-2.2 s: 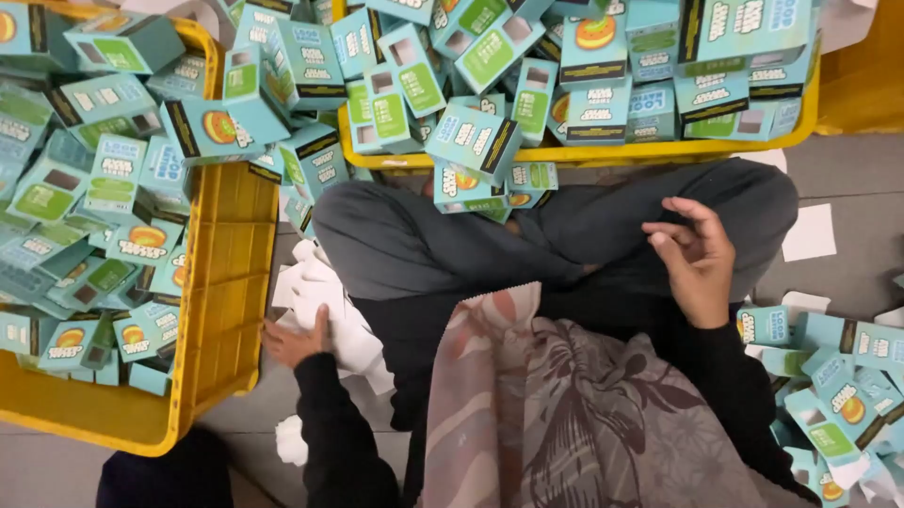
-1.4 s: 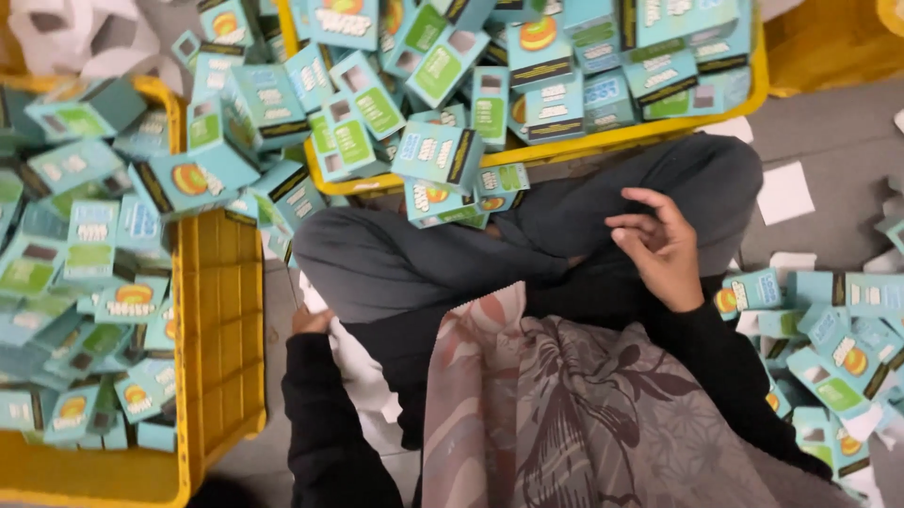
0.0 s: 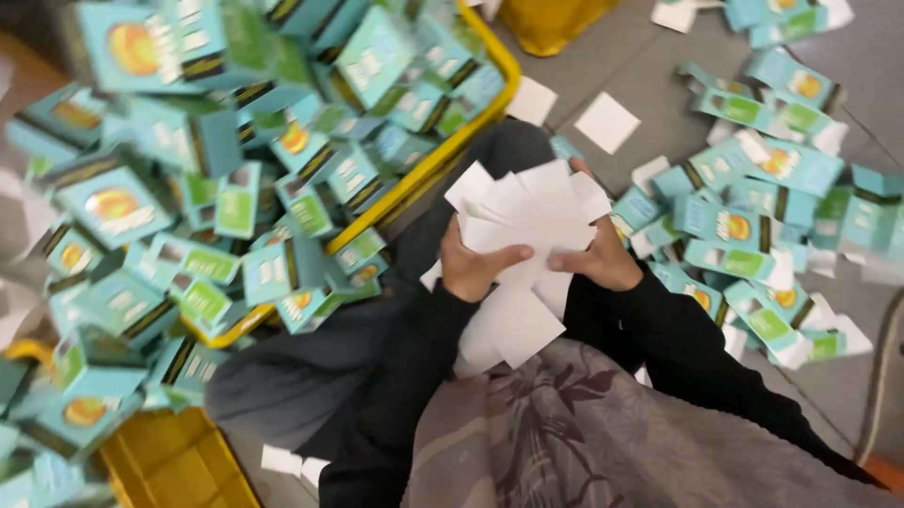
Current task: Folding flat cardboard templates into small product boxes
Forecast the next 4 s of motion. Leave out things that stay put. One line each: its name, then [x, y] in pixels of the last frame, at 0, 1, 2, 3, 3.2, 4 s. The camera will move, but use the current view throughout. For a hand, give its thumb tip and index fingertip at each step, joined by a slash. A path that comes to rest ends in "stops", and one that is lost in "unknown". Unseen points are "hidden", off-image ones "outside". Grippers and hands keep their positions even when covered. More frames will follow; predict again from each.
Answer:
bunch of white cardboard inserts: [525, 233] [577, 118] [575, 128] stops
teal printed product box: hidden hidden [591, 179] [734, 111] [718, 128] [478, 216]
left hand: [542, 258]/[491, 212] [554, 282]/[507, 207] [625, 113]/[571, 28] [563, 190]/[562, 117] [602, 126]/[607, 67] [492, 228]/[471, 230]
right hand: [540, 270]/[556, 184] [600, 115]/[619, 92] [578, 170]/[583, 171] [823, 103]/[823, 89] [823, 109]/[818, 97] [534, 222]/[517, 159]

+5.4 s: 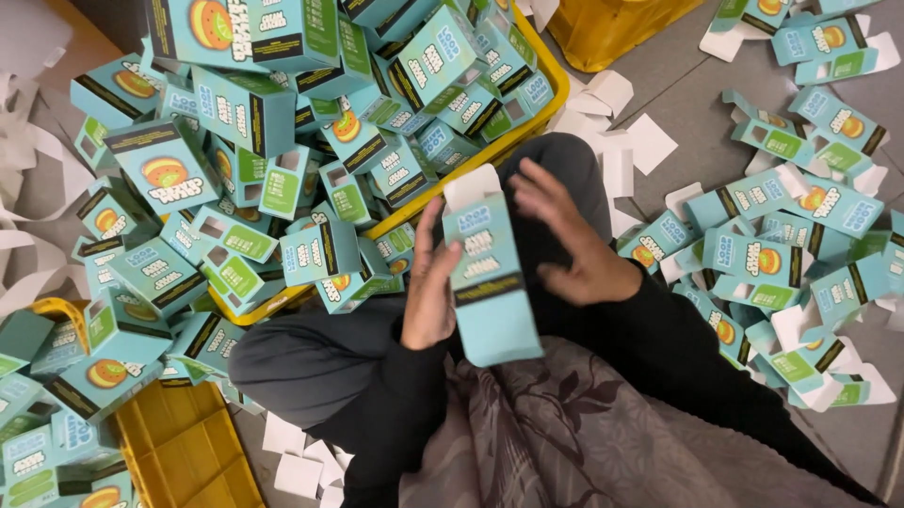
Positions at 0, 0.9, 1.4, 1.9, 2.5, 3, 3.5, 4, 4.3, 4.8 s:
teal printed product box: [484, 268] [508, 290] [496, 272] [500, 267] [504, 278] [499, 278] [502, 276] [500, 271] [472, 266] [497, 247]
left hand: [466, 242]/[443, 192] [506, 287]/[480, 244] [547, 307]/[424, 231] [536, 298]/[427, 237] [535, 303]/[432, 238] [527, 301]/[434, 232] [535, 301]/[476, 231] [491, 248]/[452, 216] [457, 236]/[470, 244] [478, 227]/[506, 235]
right hand: [529, 263]/[514, 189] [517, 273]/[522, 244] [503, 247]/[503, 214] [501, 235]/[500, 222] [490, 263]/[475, 231] [485, 277]/[457, 249] [499, 265]/[481, 247] [516, 265]/[518, 198] [627, 156]/[642, 133] [603, 189]/[630, 174]

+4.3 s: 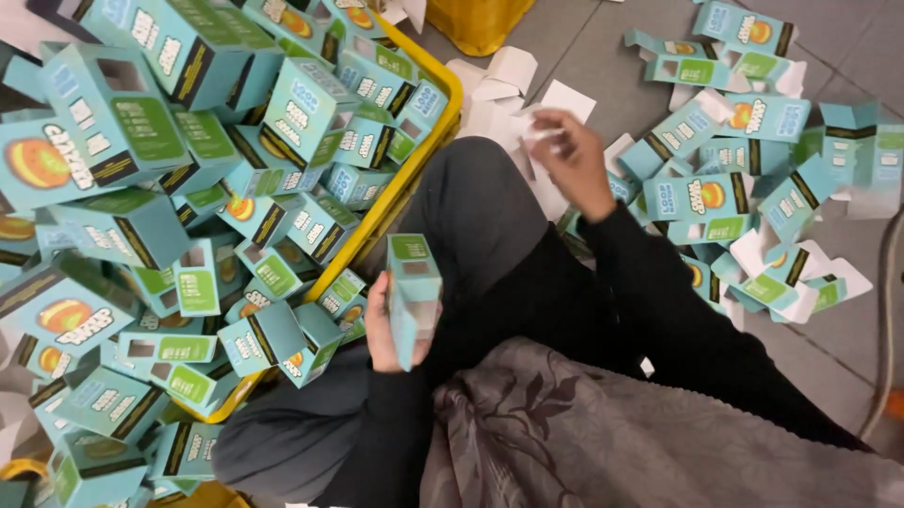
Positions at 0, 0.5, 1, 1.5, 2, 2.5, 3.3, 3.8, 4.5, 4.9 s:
teal printed product box: [412, 296] [430, 270] [421, 261] [416, 268] [420, 268] [425, 256] [400, 265] [394, 280] [384, 298] [365, 306]
white folded cardboard insert: [532, 150] [540, 142] [501, 231] [462, 209] [495, 191] [511, 177] [511, 213] [432, 254] hidden hidden
left hand: [388, 272]/[404, 275] [406, 256]/[435, 256] [388, 250]/[421, 256] [352, 296]/[352, 257] [442, 318]/[343, 234] [395, 299]/[390, 241] [434, 280]/[379, 266] [419, 281]/[370, 266] [410, 284]/[363, 287] [388, 281]/[354, 283]
right hand: [529, 140]/[537, 112] [533, 164]/[555, 142] [485, 261]/[487, 204] [427, 238]/[438, 207] [444, 238]/[457, 207] [470, 214]/[475, 186] [485, 286]/[460, 206] [444, 276]/[403, 230] [401, 296]/[377, 300] [348, 311]/[339, 317]

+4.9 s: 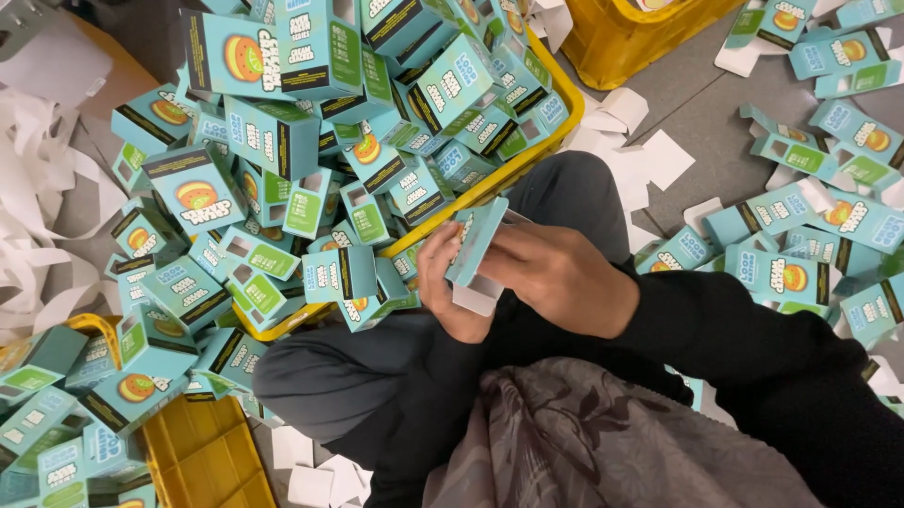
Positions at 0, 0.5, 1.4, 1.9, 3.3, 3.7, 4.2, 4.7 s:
teal printed product box: [477, 254] [476, 253] [502, 279] [489, 282] [500, 279] [512, 291] stops
left hand: [488, 246]/[460, 237] [467, 250]/[454, 234] [520, 319]/[458, 273] [518, 313]/[402, 256] [537, 303]/[438, 241] [545, 314]/[441, 243] [553, 312]/[465, 243] [549, 303]/[472, 246]
right hand: [488, 243]/[471, 248] [477, 268]/[475, 270] [535, 302]/[523, 267] [508, 298]/[513, 248] [506, 279]/[493, 244] [508, 284]/[487, 259] [502, 286]/[482, 267] [497, 280]/[488, 261]

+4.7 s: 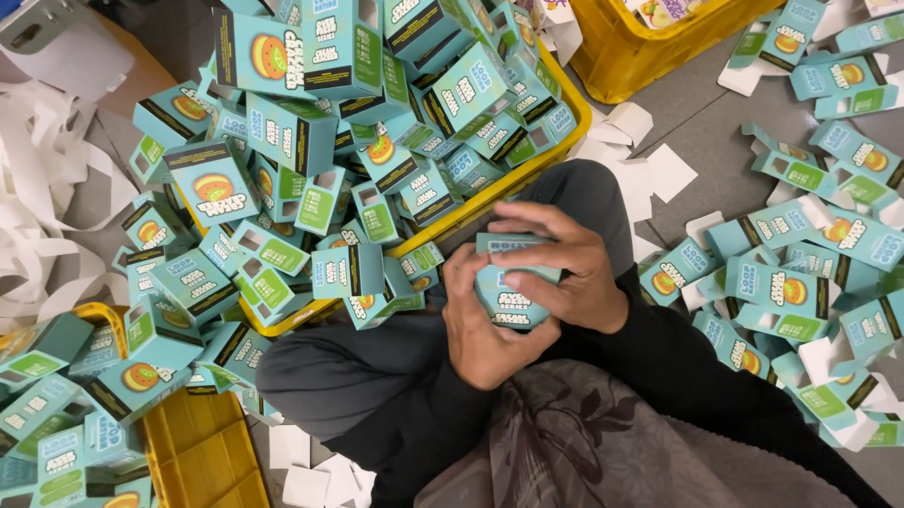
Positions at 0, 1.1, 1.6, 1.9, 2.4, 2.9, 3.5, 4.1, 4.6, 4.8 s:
teal printed product box: [514, 282] [173, 341] [181, 341] [187, 341] [195, 342] stops
teal printed product box: hidden [698, 103] [707, 112] [702, 116] [708, 135] [526, 252] [623, 227] [558, 276] [558, 271] [550, 270]
left hand: [553, 303]/[479, 246] [209, 341]/[115, 340] [433, 379]/[430, 363] [417, 380]/[424, 368] [412, 320]/[352, 279] [512, 253]/[502, 235] [561, 281]/[539, 275] [573, 290]/[537, 231] [582, 303]/[522, 235] [578, 294]/[506, 236]
right hand: [503, 279]/[494, 260] [665, 154]/[667, 137] [671, 151]/[667, 138] [678, 150]/[675, 142] [718, 183]/[731, 176] [600, 248]/[589, 230] [598, 261]/[648, 189] [559, 259]/[572, 250] [591, 226]/[588, 213] [554, 243]/[552, 226]

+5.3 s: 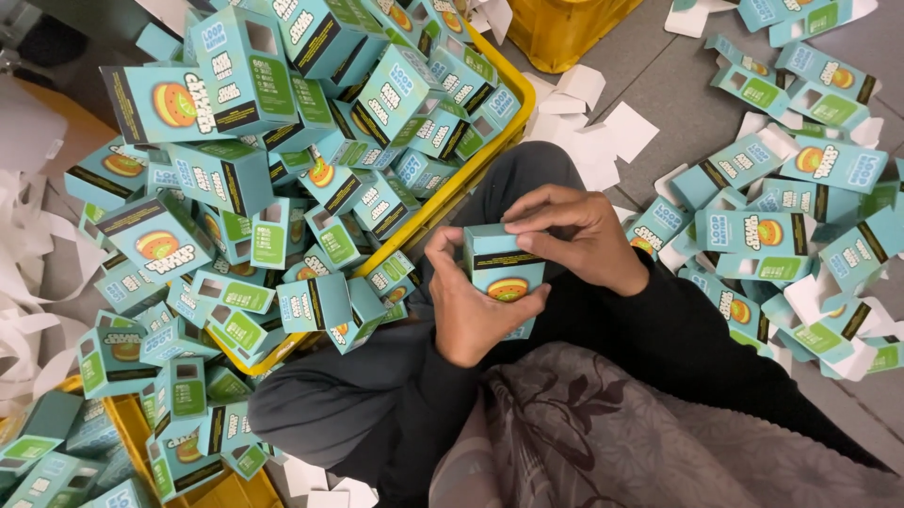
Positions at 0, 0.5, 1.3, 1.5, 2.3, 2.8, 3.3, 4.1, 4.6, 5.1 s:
teal printed product box: [504, 274] [508, 285] [514, 288] [515, 289] [557, 266] [536, 260] [478, 258] [456, 255] [474, 239] [494, 223]
white folded cardboard insert: [581, 86] [581, 86] [581, 86] [581, 86] [581, 86] [576, 90] [608, 74] [552, 173] [547, 180] [565, 171]
left hand: [545, 287]/[460, 235] [547, 292]/[463, 220] [512, 273]/[489, 247] [505, 271]/[481, 250] [544, 268]/[538, 226] [567, 269]/[535, 233] [528, 267]/[487, 248] [496, 261]/[454, 242] [509, 256]/[469, 231] [526, 248]/[467, 210]
right hand: [518, 244]/[514, 233] [501, 267]/[488, 248] [513, 252]/[524, 239] [511, 252]/[518, 236] [559, 204]/[539, 218] [567, 111]/[586, 79] [632, 73]/[632, 65] [587, 169]/[578, 154] [563, 197]/[558, 168] [582, 181]/[586, 153]

